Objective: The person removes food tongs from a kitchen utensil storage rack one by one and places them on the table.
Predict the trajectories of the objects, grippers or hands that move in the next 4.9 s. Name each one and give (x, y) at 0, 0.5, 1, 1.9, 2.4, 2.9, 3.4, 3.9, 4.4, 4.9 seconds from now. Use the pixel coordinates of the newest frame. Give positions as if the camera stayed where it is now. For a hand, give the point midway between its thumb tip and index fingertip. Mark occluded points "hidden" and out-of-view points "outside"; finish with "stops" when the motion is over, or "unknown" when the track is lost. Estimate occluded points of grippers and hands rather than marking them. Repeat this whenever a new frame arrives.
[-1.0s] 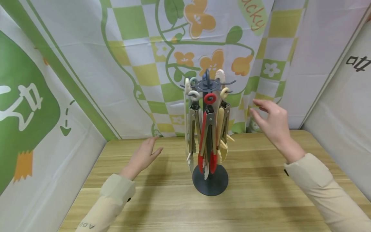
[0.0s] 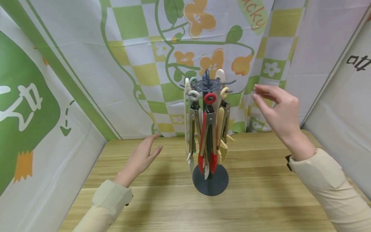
left hand: (156, 139) (159, 140) (164, 138) (172, 138) (177, 139) (182, 139) (186, 139) (190, 134) (193, 132) (193, 131)
right hand: (247, 93) (248, 89) (247, 84) (237, 83) (229, 82) (225, 83) stops

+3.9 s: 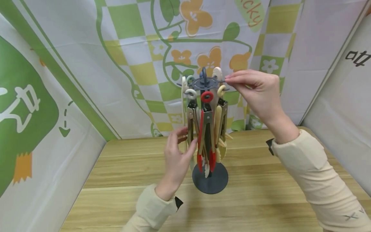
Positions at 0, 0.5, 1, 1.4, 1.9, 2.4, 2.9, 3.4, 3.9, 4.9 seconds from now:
left hand: (188, 133) (191, 131) (192, 130) (193, 131) (194, 136) (193, 136) (192, 136) (191, 136) (189, 135) (187, 145)

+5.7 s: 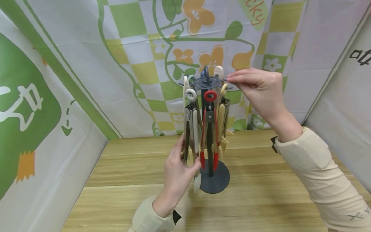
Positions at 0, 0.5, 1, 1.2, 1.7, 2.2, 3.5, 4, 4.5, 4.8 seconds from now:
white-tipped steel tongs: (192, 137) (189, 137) (184, 137) (182, 138) (176, 142) (175, 148) (171, 162) (171, 165) (170, 168) (170, 170)
left hand: (187, 145) (185, 145) (180, 146) (178, 146) (174, 149) (171, 152) (168, 157) (167, 159) (166, 160) (168, 164)

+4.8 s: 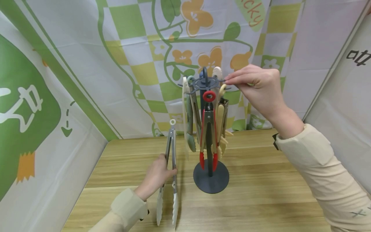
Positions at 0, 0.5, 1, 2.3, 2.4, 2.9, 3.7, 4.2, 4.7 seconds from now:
white-tipped steel tongs: (170, 170) (170, 173) (170, 176) (171, 181) (171, 181) (171, 182) (171, 183) (172, 183) (171, 179)
left hand: (167, 164) (168, 166) (170, 169) (171, 173) (172, 173) (172, 175) (172, 175) (173, 171) (174, 157)

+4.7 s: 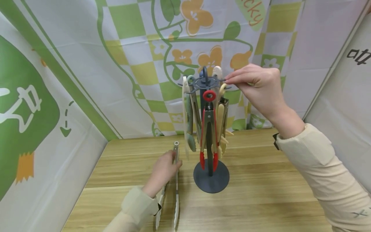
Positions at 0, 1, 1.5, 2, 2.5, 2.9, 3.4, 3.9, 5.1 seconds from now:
red and steel tongs: (209, 132) (209, 132) (209, 132) (209, 132) (209, 132) (209, 132) (209, 132) (206, 132) (200, 132)
left hand: (174, 157) (186, 149) (195, 146) (202, 143) (206, 141) (208, 140) (205, 140) (203, 140) (197, 140)

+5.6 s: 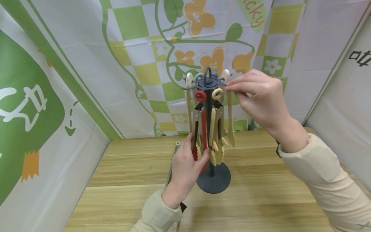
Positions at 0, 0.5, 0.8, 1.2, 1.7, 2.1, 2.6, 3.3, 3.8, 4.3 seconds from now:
red and steel tongs: (199, 131) (198, 132) (198, 131) (196, 131) (195, 131) (194, 131) (192, 131) (191, 130) stops
left hand: (195, 140) (194, 140) (194, 140) (192, 139) (192, 140) (191, 140) (188, 139) stops
right hand: (225, 87) (224, 88) (224, 89) (225, 90) (222, 90) (222, 91) (220, 92) stops

